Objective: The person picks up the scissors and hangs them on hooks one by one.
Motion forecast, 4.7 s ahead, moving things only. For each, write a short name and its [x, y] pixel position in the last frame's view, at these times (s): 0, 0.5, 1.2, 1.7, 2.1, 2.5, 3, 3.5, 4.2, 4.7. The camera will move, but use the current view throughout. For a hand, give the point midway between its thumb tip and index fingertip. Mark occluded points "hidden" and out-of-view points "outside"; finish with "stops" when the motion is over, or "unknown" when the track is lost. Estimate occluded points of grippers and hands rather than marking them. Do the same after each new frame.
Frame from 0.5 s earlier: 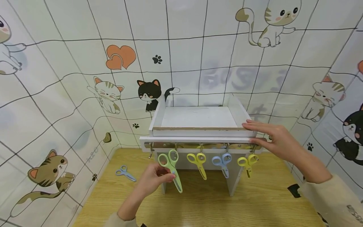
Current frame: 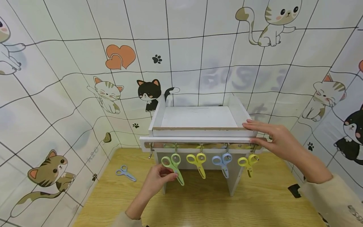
blue scissors: [125, 173] [125, 173] [125, 173] [125, 173] [125, 173] [125, 174] [125, 174] [118, 156] [123, 148] [141, 164]
left hand: [178, 174] [165, 175] [132, 180] unknown

